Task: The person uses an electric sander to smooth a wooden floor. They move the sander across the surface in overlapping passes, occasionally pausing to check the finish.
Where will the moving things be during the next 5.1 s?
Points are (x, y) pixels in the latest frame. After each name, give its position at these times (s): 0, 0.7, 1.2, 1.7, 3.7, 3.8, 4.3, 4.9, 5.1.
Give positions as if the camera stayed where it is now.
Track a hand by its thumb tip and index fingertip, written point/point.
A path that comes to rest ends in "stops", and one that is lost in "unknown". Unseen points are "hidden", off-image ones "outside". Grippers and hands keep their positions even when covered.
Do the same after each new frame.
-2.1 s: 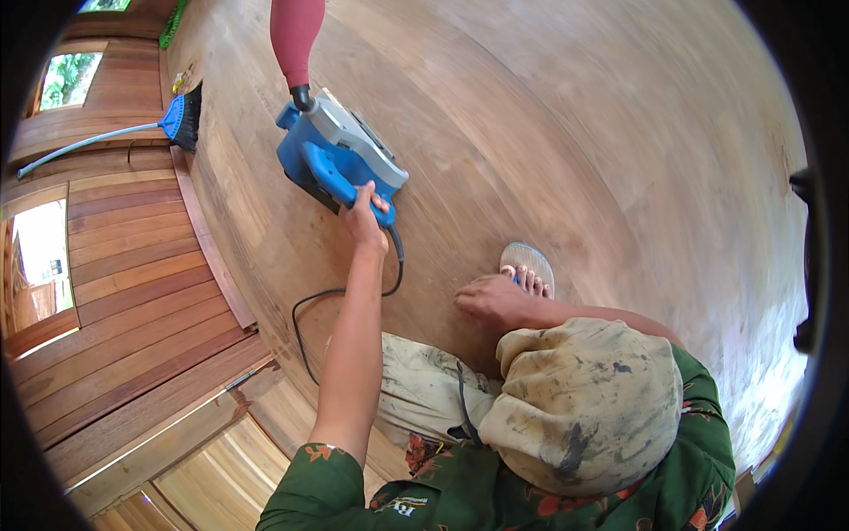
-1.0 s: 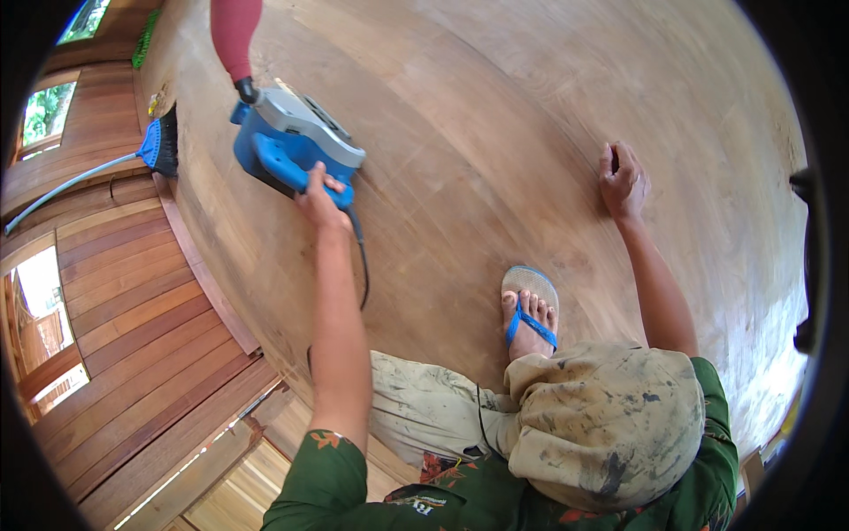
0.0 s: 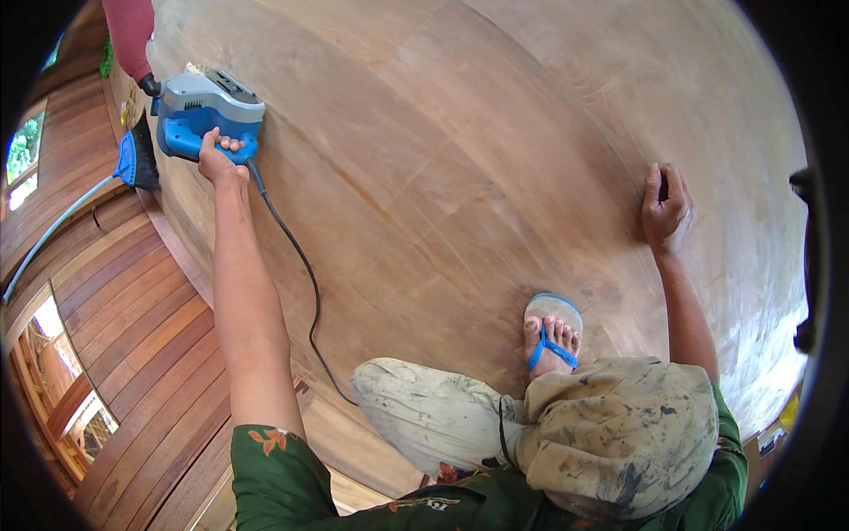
blue and grey belt sander with red dust bag: (208, 113) (209, 108) (243, 126) (224, 121) (289, 191) (289, 188) (280, 217) (267, 217) (267, 217)
left hand: (215, 129)/(216, 137) (228, 122)/(228, 133) (282, 146)/(279, 149) (241, 122)/(240, 131) (313, 259)/(315, 232) (302, 260)/(308, 237) (277, 273)/(287, 269) (268, 274)/(277, 271) (269, 274)/(279, 271)
right hand: (656, 167)/(658, 175) (614, 97)/(619, 105) (591, 48)/(599, 58) (580, 39)/(588, 45) (604, 37)/(609, 41) (601, 36)/(606, 41) (571, 35)/(576, 37) (272, 224)/(261, 170) (271, 227)/(263, 174)

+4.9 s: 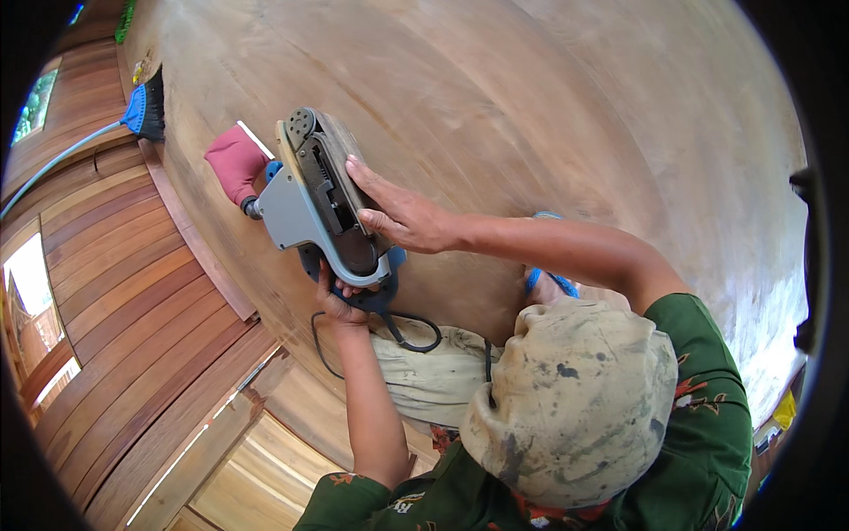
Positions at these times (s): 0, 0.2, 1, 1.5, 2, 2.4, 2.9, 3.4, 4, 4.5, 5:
blue and grey belt sander with red dust bag: (325, 206) (325, 205) (336, 204) (334, 199) (331, 202) (330, 203) (331, 204) (332, 206) (317, 231) hidden hidden
left hand: (317, 263)/(330, 261) (318, 262)/(332, 261) (323, 259)/(336, 256) (319, 258)/(334, 254) (314, 263)/(331, 262) (313, 264)/(329, 267) (315, 264)/(330, 262) (315, 266)/(331, 268) (308, 291)/(327, 267) unknown
right hand: (363, 218)/(353, 161) (365, 221)/(355, 165) (409, 232)/(388, 196) (469, 198)/(462, 191) (517, 159)/(512, 155) (516, 160)/(511, 157) (517, 162)/(512, 158) (571, 91)/(570, 82) (621, 53)/(626, 35) stops

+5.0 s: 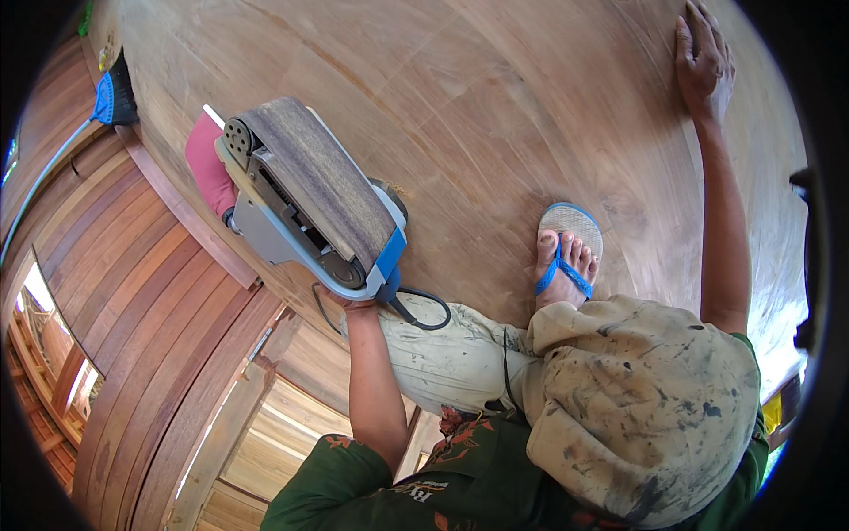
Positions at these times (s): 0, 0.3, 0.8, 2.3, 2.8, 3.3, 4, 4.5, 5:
blue and grey belt sander with red dust bag: hidden hidden hidden (315, 202) (320, 201) (331, 195) (338, 187) stops
right hand: (680, 22)/(694, 5) (681, 22)/(695, 5) (680, 21)/(694, 5) (686, 24)/(695, 2) (691, 26)/(699, 6) (700, 30)/(706, 11) (712, 31)/(716, 14) stops

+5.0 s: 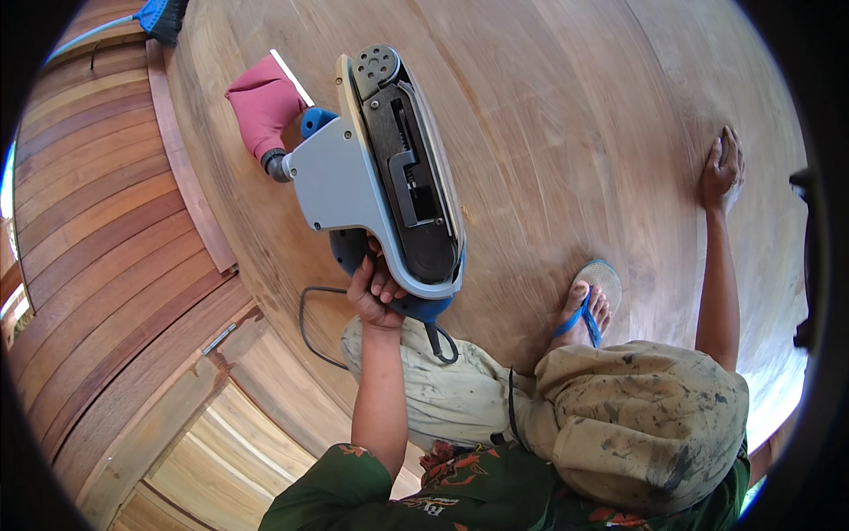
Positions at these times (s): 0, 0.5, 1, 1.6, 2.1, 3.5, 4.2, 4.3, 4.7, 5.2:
blue and grey belt sander with red dust bag: (379, 182) (385, 180) (394, 178) (391, 176) (393, 176) (386, 174) (373, 175) (370, 175) (362, 176) (394, 158)
left hand: (359, 254)/(372, 253) (367, 251)/(378, 242) (378, 249)/(387, 238) (373, 250)/(382, 239) (373, 251)/(383, 239) (367, 250)/(377, 240) (349, 242)/(359, 235) (346, 241)/(354, 242) (338, 244)/(346, 242) (373, 235)/(375, 233)
right hand: (719, 140)/(727, 127) (721, 141)/(727, 128) (722, 145)/(730, 132) (717, 139)/(724, 127) (720, 142)/(726, 129) (717, 141)/(724, 128) (705, 136)/(714, 124) (702, 135)/(712, 123) stops

